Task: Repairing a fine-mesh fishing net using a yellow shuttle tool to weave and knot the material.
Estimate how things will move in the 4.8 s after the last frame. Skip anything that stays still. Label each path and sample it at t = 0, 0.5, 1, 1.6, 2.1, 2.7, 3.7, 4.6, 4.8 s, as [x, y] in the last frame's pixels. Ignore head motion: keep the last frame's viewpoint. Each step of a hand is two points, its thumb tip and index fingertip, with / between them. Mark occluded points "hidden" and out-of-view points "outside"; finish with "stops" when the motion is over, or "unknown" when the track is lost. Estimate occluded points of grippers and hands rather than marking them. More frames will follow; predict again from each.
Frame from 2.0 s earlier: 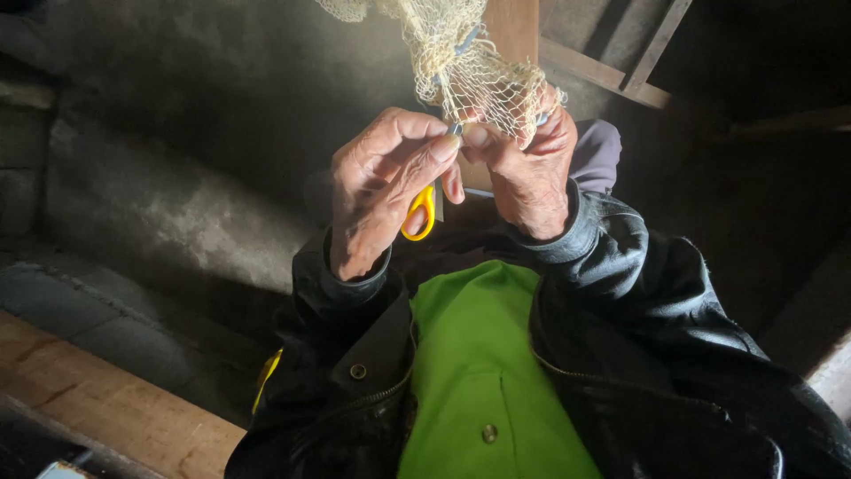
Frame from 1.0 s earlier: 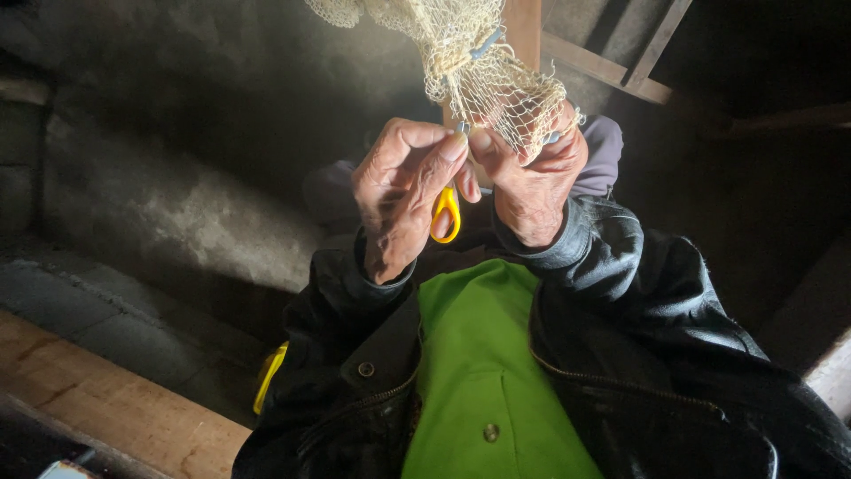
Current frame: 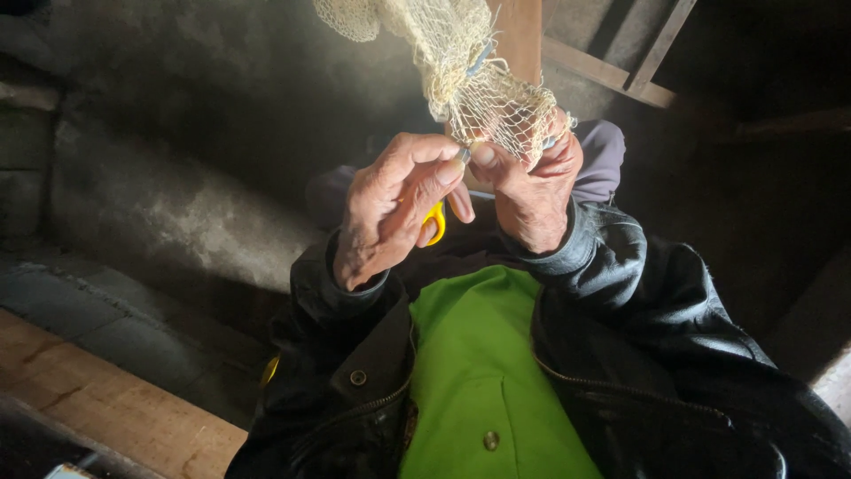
small yellow-handled scissors: [433, 212] [411, 209] [435, 217] [438, 213] [437, 215] [433, 217] [433, 211] [420, 217] [417, 224]
left hand: [450, 172]/[463, 155] [434, 182]/[439, 154] [455, 189]/[475, 160] [459, 172]/[470, 160] [458, 170]/[467, 158] [455, 172]/[469, 161] [460, 183]/[466, 167] [440, 172]/[448, 171] [448, 188]/[454, 181]
right hand: [471, 145]/[516, 155] [477, 143]/[516, 141] [488, 140]/[518, 138] [478, 139]/[514, 139] [483, 140]/[520, 132] [474, 142]/[514, 134] [471, 166]/[513, 157] [468, 163]/[500, 152] [472, 161]/[511, 156]

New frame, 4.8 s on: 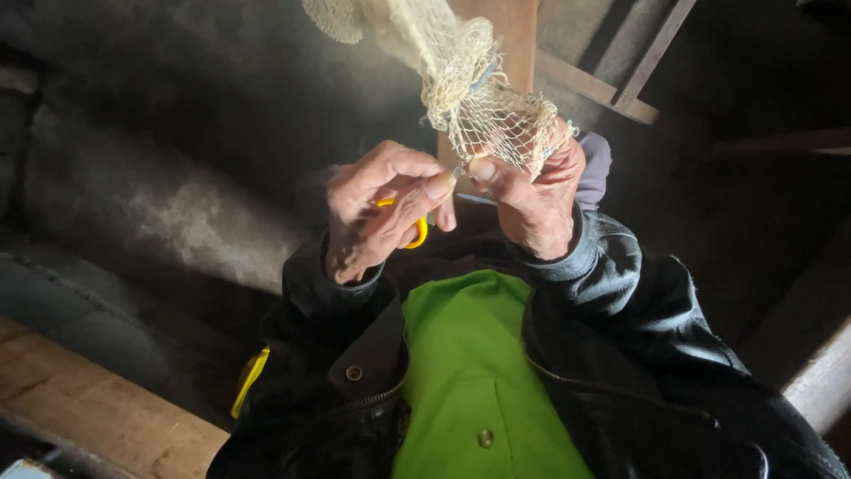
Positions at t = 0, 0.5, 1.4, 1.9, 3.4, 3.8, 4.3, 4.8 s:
cream fine-mesh fishing net: [468, 85] [469, 86] [474, 87] [480, 87] [494, 88] [488, 86] [497, 86] [486, 87]
small yellow-handled scissors: [412, 218] [423, 212] [426, 210] [422, 211] [441, 213] [434, 215] [451, 218] [433, 212]
left hand: [444, 184]/[450, 177] [449, 177]/[454, 167] [456, 178]/[464, 166] [452, 174]/[463, 161] [464, 176]/[480, 165] [457, 173]/[472, 165] [466, 168]/[473, 165] [459, 170]/[465, 163]
right hand: [469, 159]/[507, 155] [469, 158]/[516, 162] [467, 160]/[512, 166] [475, 157]/[510, 162] [488, 151]/[534, 161] [477, 156]/[515, 157] [487, 159]/[516, 160] [463, 165]/[497, 155]

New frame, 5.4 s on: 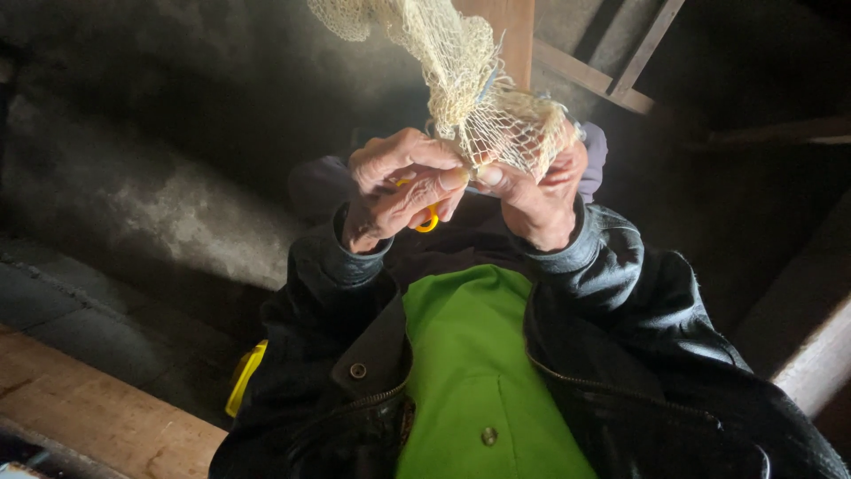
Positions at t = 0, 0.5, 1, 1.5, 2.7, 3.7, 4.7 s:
cream fine-mesh fishing net: [471, 87] [451, 79] [473, 61] [477, 59] [470, 66] [481, 62] [458, 54]
small yellow-handled scissors: [425, 209] [422, 203] [426, 197] [429, 197] [431, 198] [434, 197] [376, 205]
left hand: [461, 179]/[469, 165] [453, 170]/[459, 167] [458, 162]/[462, 157] [455, 165]/[464, 156] [460, 157]/[470, 154] [461, 156]/[472, 150] [368, 164]/[367, 90]
right hand: [475, 168]/[510, 157] [471, 159]/[494, 144] [485, 148]/[528, 158] [483, 148]/[529, 156] [476, 152]/[521, 153] [481, 144]/[523, 150] [475, 140]/[495, 128]

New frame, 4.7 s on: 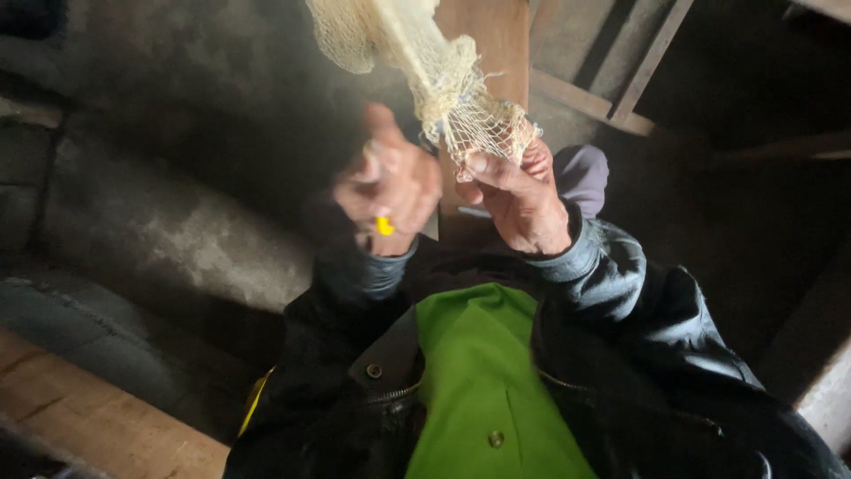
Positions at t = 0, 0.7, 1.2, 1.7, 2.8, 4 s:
cream fine-mesh fishing net: [455, 84] [474, 77] [474, 80] [469, 85] [478, 90] [478, 94]
small yellow-handled scissors: [382, 216] [435, 210] stops
left hand: [376, 179]/[375, 114] [458, 177]/[466, 164] [458, 171]/[470, 159] stops
right hand: [472, 158]/[489, 147] [486, 151]/[516, 154] [480, 153]/[512, 156] [479, 147]/[515, 157] [478, 155]/[514, 160] [475, 147]/[512, 149]

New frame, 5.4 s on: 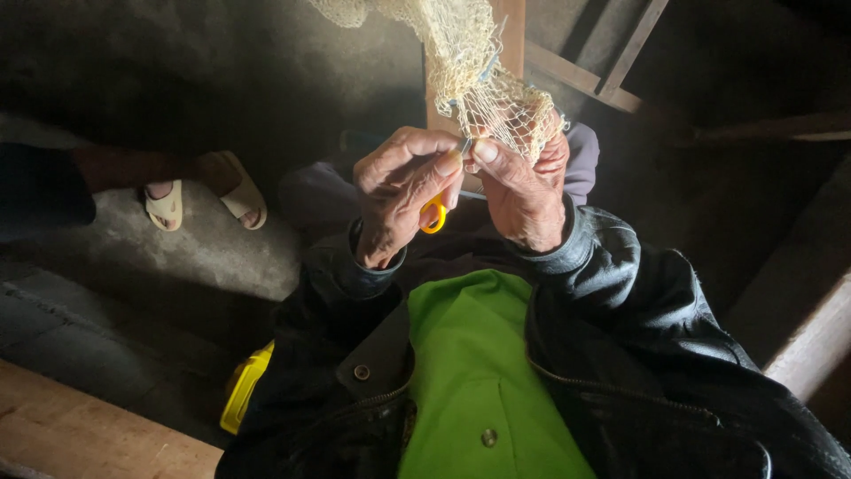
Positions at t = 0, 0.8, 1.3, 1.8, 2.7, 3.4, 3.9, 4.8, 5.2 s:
small yellow-handled scissors: [433, 206] [437, 205] [438, 208] [414, 201] [450, 206] [450, 204] [441, 200] [438, 218] [441, 210]
left hand: [455, 160]/[468, 147] [453, 156]/[464, 141] [449, 166]/[461, 147] [430, 157]/[427, 138] [460, 159]/[470, 154] [462, 156]/[471, 148] [461, 152]/[467, 142] [451, 172]/[453, 162] [458, 164]/[461, 156]
right hand: [474, 147]/[505, 144] [477, 134]/[504, 131] [479, 143]/[510, 146] [476, 134]/[516, 145] [479, 133]/[506, 137] [479, 127]/[511, 128] [478, 129]/[514, 128] [474, 135]/[500, 114] [480, 137]/[497, 122]

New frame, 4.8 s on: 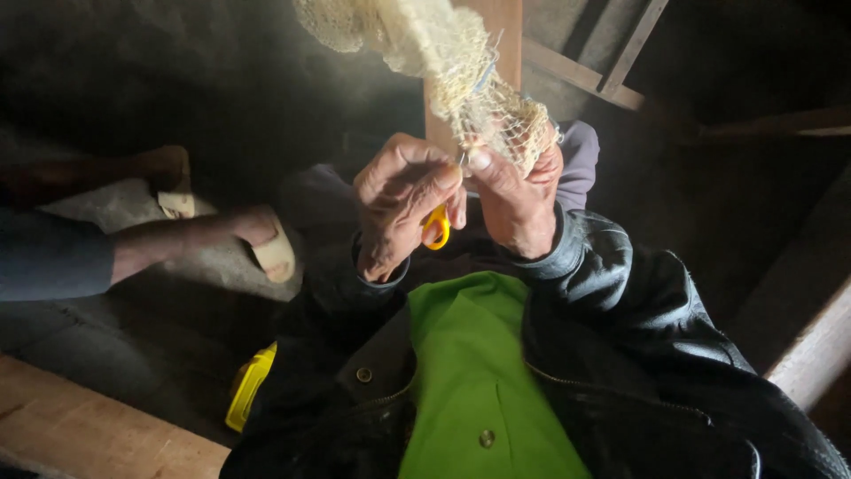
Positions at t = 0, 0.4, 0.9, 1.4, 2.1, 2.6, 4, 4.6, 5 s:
cream fine-mesh fishing net: [465, 73] [471, 73] [472, 74] [479, 79] [486, 83] [500, 85] [472, 76] [479, 76] [478, 80]
small yellow-handled scissors: [437, 218] [440, 211] [438, 209] [442, 210] [442, 215] [453, 208] [423, 212] [439, 211] [438, 210]
left hand: [450, 173]/[451, 162] [457, 165]/[460, 157] [454, 161]/[459, 145] [455, 162]/[460, 147] [455, 162]/[466, 146] [459, 160]/[466, 145] [451, 184]/[450, 163] [459, 171]/[470, 146] [461, 165]/[470, 147]
right hand: [472, 136]/[499, 115] [479, 138]/[496, 123] [474, 135]/[506, 138] [478, 140]/[510, 146] [475, 143]/[510, 127] [477, 140]/[533, 112] [483, 142]/[499, 145] [475, 142]/[500, 138] [476, 144]/[506, 145]

